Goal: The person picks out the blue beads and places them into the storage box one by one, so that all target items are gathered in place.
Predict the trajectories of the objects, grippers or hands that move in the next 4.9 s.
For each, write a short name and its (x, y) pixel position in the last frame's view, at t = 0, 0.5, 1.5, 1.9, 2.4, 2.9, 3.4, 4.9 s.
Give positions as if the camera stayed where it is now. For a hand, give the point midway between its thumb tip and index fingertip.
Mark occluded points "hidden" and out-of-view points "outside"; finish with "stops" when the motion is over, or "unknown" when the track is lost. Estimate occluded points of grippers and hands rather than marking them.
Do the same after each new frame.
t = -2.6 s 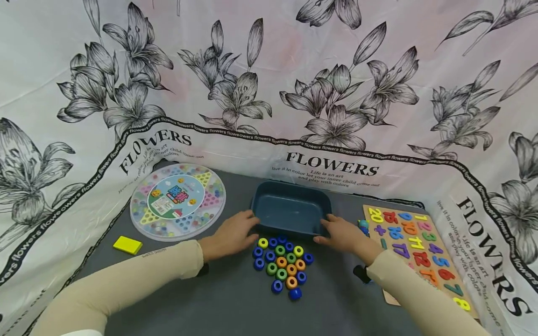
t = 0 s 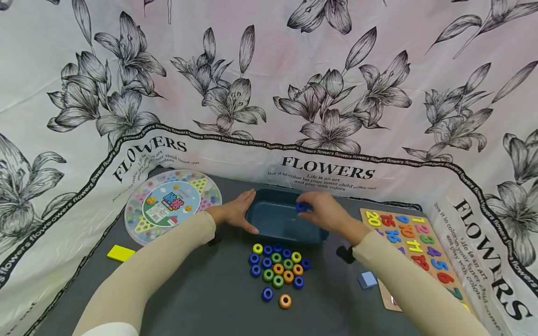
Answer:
blue bead: (305, 243) (318, 196) (313, 197) (312, 197) (294, 213) stops
blue bead: (305, 264) (305, 264) (305, 264) (305, 264) (305, 264) (304, 264) (301, 238) (305, 212)

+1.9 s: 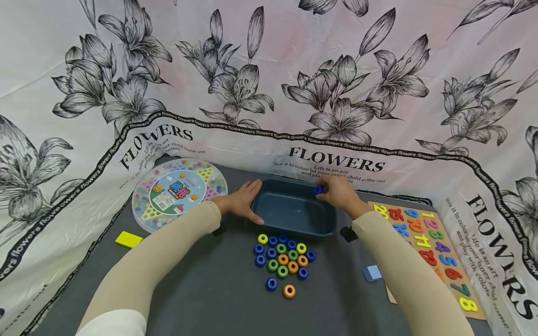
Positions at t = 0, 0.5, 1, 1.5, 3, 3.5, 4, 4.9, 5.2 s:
blue bead: (319, 189) (301, 206) stops
blue bead: (310, 255) (310, 255) (310, 256) (307, 230) (312, 205) (321, 221) stops
blue bead: (303, 273) (303, 273) (303, 273) (303, 273) (303, 273) hidden hidden (325, 184) (319, 186)
right hand: (320, 190) (316, 250) (309, 259) (304, 231) (304, 208) (298, 279) (288, 279) (323, 184) (317, 186)

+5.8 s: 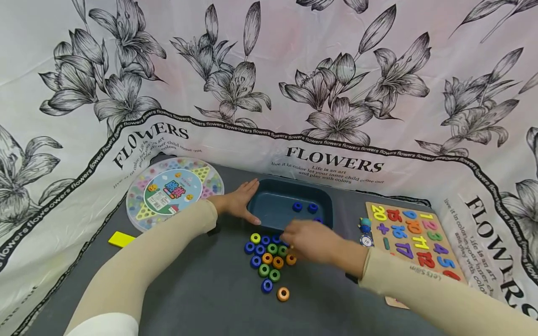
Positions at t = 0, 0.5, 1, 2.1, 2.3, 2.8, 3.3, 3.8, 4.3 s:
blue bead: hidden hidden hidden (293, 197) (296, 186) (289, 191) (267, 201) stops
right hand: (290, 242) (290, 250) (290, 253) (291, 198) (294, 189) (289, 191) (285, 204) (273, 240) (278, 245)

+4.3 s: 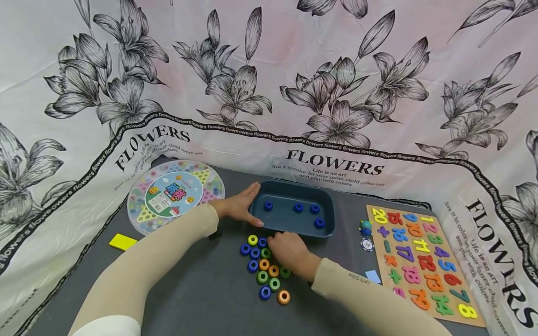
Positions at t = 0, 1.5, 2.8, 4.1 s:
blue bead: hidden (286, 188) (283, 202) (283, 202)
right hand: (278, 247) (287, 189) (285, 175) (262, 247)

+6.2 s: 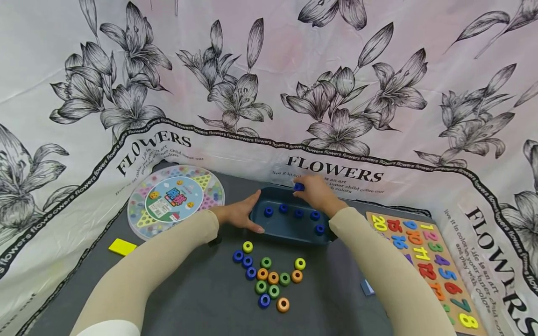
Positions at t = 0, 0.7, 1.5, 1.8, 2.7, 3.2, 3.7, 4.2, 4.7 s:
blue bead: (299, 187) (302, 188) (300, 189) (298, 189) (300, 208) stops
blue bead: (247, 261) (247, 261) (247, 261) (247, 261) (248, 260) (238, 262) (229, 265) (226, 274) (276, 208)
right hand: (297, 187) (299, 189) (296, 190) (295, 190) (254, 259) (246, 263) (232, 265) (228, 274) (271, 212)

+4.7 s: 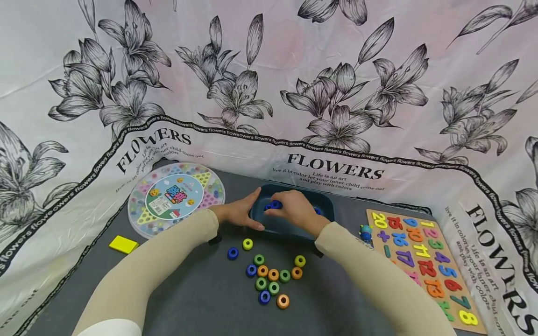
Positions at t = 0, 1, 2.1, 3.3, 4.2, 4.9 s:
blue bead: (276, 205) (304, 185) (299, 188) (287, 215) stops
blue bead: (233, 253) (233, 253) (233, 253) (231, 251) (239, 248) (297, 194)
right hand: (271, 210) (301, 187) (294, 189) (233, 248) (241, 249) (295, 193)

